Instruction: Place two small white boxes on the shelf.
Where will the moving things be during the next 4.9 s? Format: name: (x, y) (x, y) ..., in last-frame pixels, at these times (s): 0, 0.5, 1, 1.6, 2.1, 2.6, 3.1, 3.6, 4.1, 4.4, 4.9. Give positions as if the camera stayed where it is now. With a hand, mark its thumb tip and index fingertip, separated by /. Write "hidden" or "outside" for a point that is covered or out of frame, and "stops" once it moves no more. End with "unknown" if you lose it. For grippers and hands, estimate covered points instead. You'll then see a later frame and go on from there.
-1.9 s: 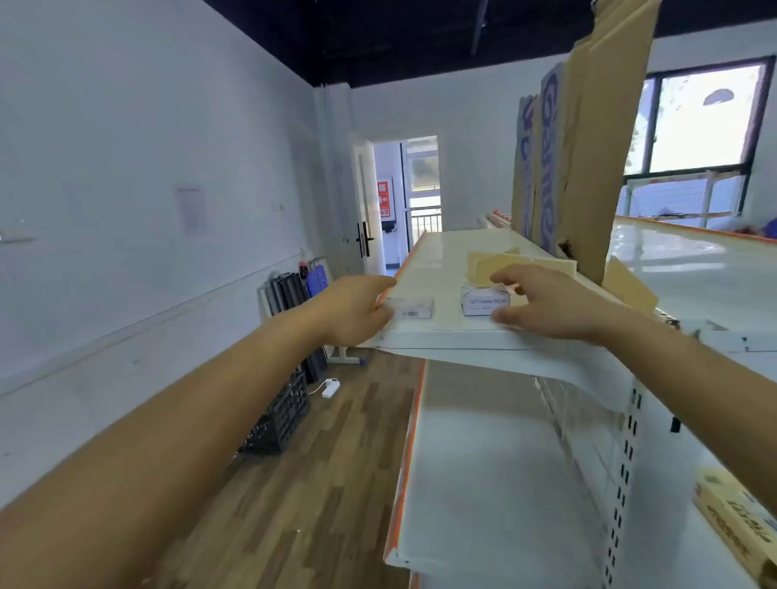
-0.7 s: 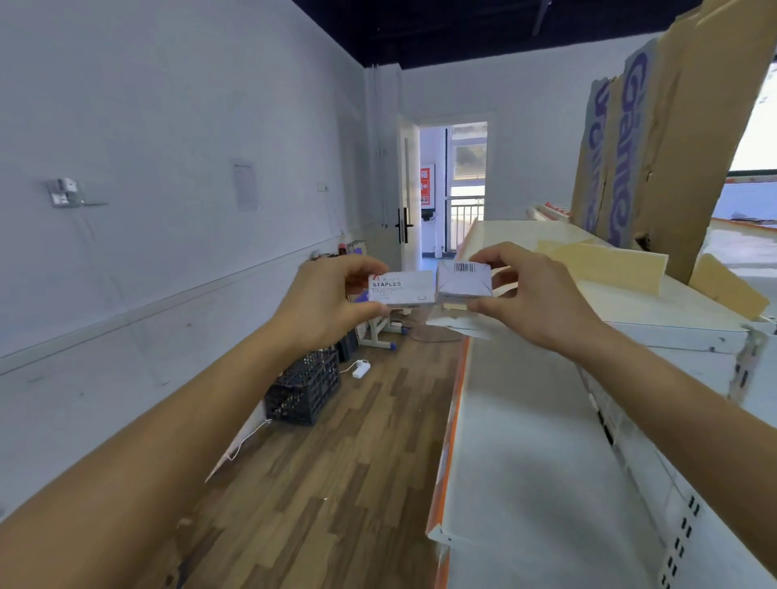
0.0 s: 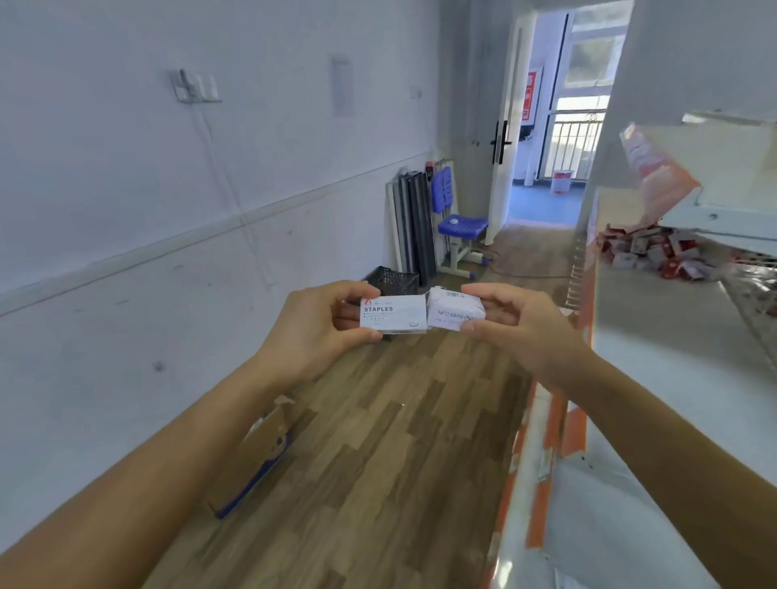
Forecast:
white staples box: (393, 313) (403, 288) (425, 254) (439, 222) (483, 203) (518, 194) (558, 187) (599, 197) (619, 203) (623, 204) (626, 203)
white paper clip box: (455, 310) (439, 290) (454, 261) (458, 222) (505, 211) (535, 200) (569, 192) (604, 196) (620, 202) (624, 200) (626, 202)
left hand: (377, 338)/(381, 299) (392, 303)/(396, 279) (417, 264)/(420, 247) (432, 227)/(437, 216) (477, 207)/(482, 198) (512, 197)/(518, 189) (552, 187)/(557, 184) (599, 188)/(600, 193) (621, 197)/(623, 199) (624, 199)/(631, 198) (633, 194)/(630, 199)
right hand: (461, 328)/(459, 289) (447, 285)/(437, 289) (458, 256)/(450, 258) (451, 219)/(454, 211) (498, 215)/(503, 205) (531, 204)/(540, 194) (568, 191)/(571, 191) (613, 192)/(605, 196) (632, 196)/(626, 202) (619, 200)/(633, 198) (629, 198)/(631, 202)

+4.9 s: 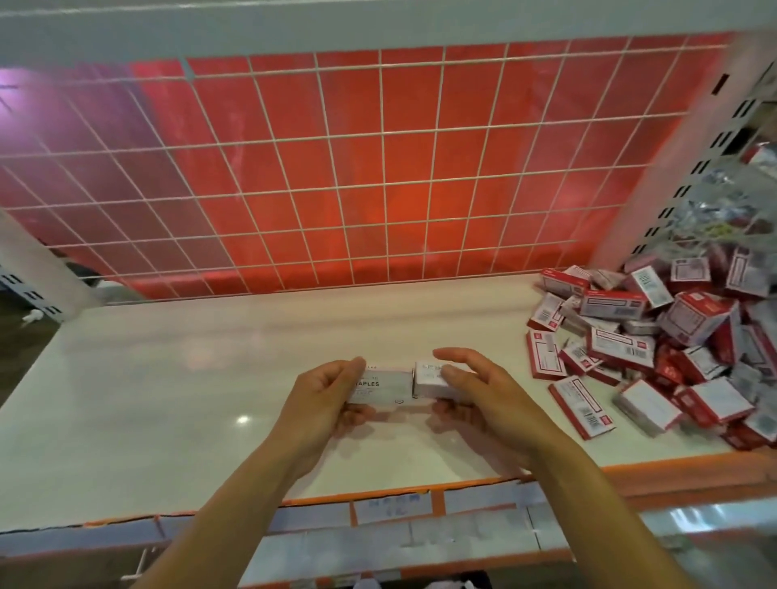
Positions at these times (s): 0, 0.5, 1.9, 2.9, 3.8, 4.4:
white staples box: (381, 386) (390, 389) (379, 383) (379, 386) (377, 407) (366, 420)
white paper clip box: (439, 380) (451, 385) (438, 381) (440, 380) (440, 390) (425, 395)
left hand: (363, 359)/(379, 372) (380, 407)/(388, 367) (386, 389)/(386, 377) (380, 396)/(390, 373) (399, 426)/(394, 381) (377, 436)/(369, 368)
right hand: (441, 369)/(426, 366) (457, 346)/(431, 351) (437, 389)/(438, 366) (441, 400)/(433, 368) (438, 392)/(433, 363) (430, 405)/(421, 366)

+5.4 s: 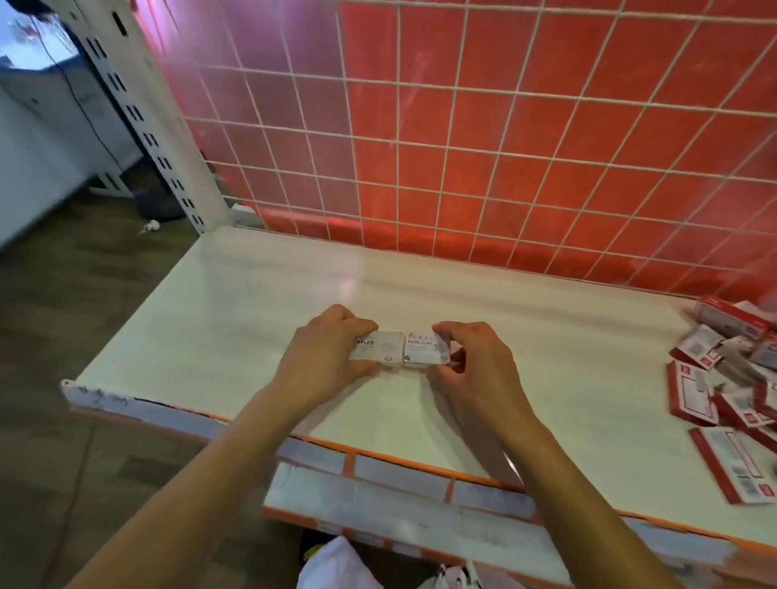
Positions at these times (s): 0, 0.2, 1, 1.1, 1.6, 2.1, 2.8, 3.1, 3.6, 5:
white staples box: (378, 349) (318, 328) (220, 257) (220, 254) (237, 241) (243, 239) (254, 250) (255, 257) (244, 253) (242, 252)
white paper clip box: (426, 349) (362, 330) (269, 262) (273, 258) (324, 248) (341, 249) (334, 259) (335, 265) (342, 265) hidden
left hand: (385, 361)/(379, 319) (315, 335)/(315, 299) (206, 262)/(213, 244) (208, 259)/(213, 242) (226, 245)/(232, 228) (233, 245)/(243, 224) (247, 255)/(258, 233) (248, 263)/(258, 239) (235, 260)/(246, 236) (370, 285)/(379, 250)
right hand: (432, 359)/(432, 322) (369, 338)/(374, 304) (277, 268)/(286, 245) (280, 262)/(291, 238) (334, 257)/(341, 233) (354, 260)/(353, 234) (346, 269)/(344, 242) (344, 276)/(342, 249) (353, 278)/(353, 247) (402, 294)/(418, 264)

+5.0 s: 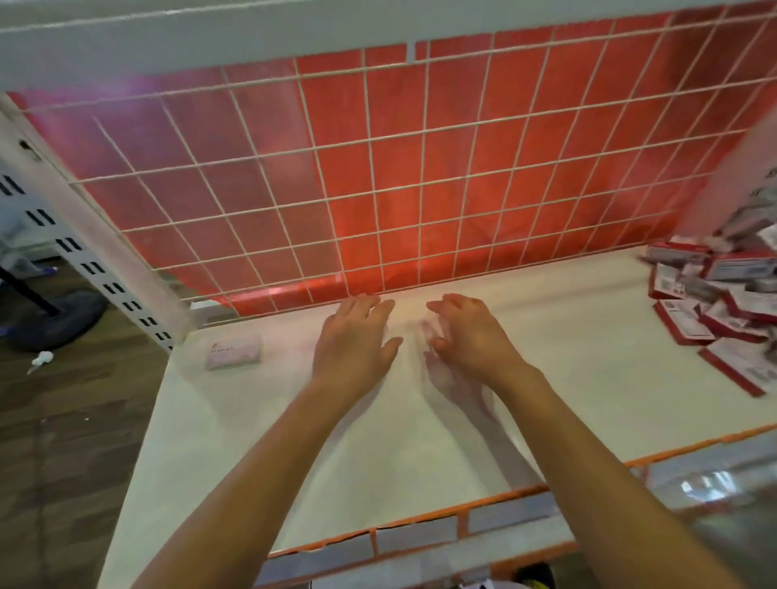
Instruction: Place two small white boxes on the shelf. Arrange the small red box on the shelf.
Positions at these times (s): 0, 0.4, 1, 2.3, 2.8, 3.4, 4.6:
flat red staples box: (684, 321) (684, 321) (690, 328) (515, 330) (521, 347) (514, 342) (480, 300)
flat red staples box: hidden outside outside (616, 319) (598, 321) (602, 308) (570, 298)
left hand: (398, 334)/(390, 298) (570, 326)/(561, 287) (683, 333)/(702, 292) (531, 339)/(496, 317) (513, 331)/(499, 307) (514, 346)/(508, 314) (482, 305)/(469, 285)
right hand: (429, 331)/(428, 297) (591, 318)/(583, 291) (764, 314)/(738, 281) (601, 337)/(575, 315) (572, 332)/(560, 319) (573, 326)/(568, 300) (557, 316)/(548, 289)

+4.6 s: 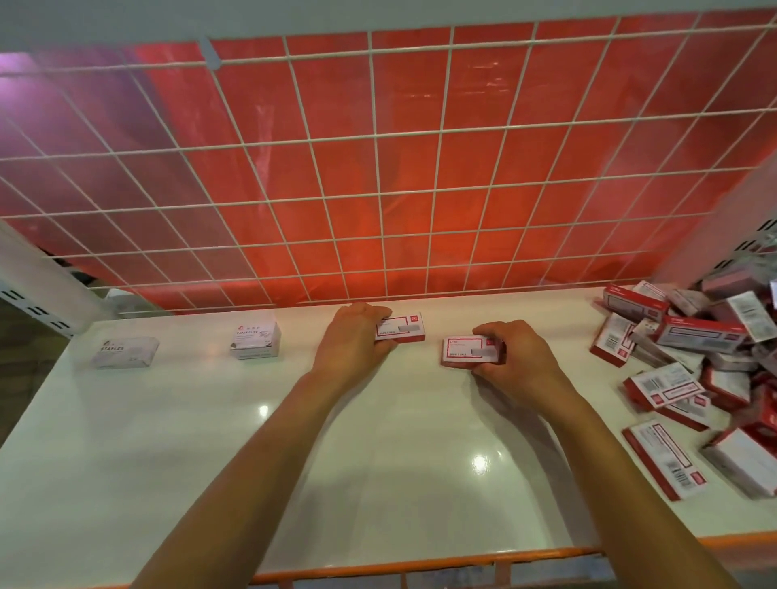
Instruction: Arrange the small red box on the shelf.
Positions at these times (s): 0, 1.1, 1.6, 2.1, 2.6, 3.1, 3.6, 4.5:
flat red staples box: (398, 328) (378, 332) (355, 336) (352, 335) (352, 334) (347, 333) (358, 334) (376, 332)
flat red staples box: (471, 351) (429, 328) (405, 333) (402, 332) (401, 330) (396, 331) (408, 330) (425, 328)
left hand: (395, 336)/(390, 309) (370, 337)/(371, 306) (339, 343)/(345, 335) (339, 342)/(341, 329) (338, 339)/(342, 326) (331, 339)/(335, 329) (349, 336)/(344, 327) (369, 338)/(367, 322)
right hand: (471, 361)/(471, 328) (431, 334)/(432, 308) (406, 339)/(409, 313) (401, 336)/(405, 311) (400, 336)/(405, 311) (395, 336)/(400, 312) (408, 335)/(412, 309) (432, 336)/(437, 309)

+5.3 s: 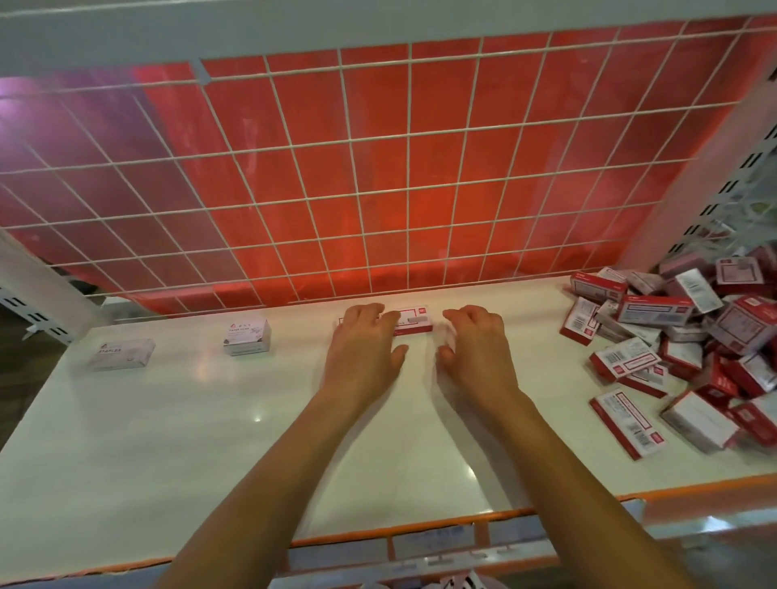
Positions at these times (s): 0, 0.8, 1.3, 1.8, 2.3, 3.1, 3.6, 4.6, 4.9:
flat red staples box: (624, 359) (624, 359) (626, 359) (537, 357) (432, 377) (389, 379) (357, 378) (360, 350) (360, 348)
red paper clip box: (698, 421) hidden hidden (595, 364) (496, 369) (457, 375) (437, 377) (438, 376) (447, 364)
left hand: (407, 337)/(396, 303) (614, 378)/(589, 331) (629, 378)/(617, 346) (532, 379)/(524, 337) (453, 408)/(449, 365) (409, 403)/(390, 351) (367, 396)/(352, 364) (361, 357)/(342, 331) (360, 357)/(340, 328)
right hand: (439, 339)/(445, 306) (656, 402)/(658, 364) (671, 422)/(664, 383) (607, 382)/(599, 327) (499, 388)/(503, 353) (444, 396)/(447, 353) (428, 403)/(430, 362) (427, 394)/(432, 356) (440, 377)/(441, 342)

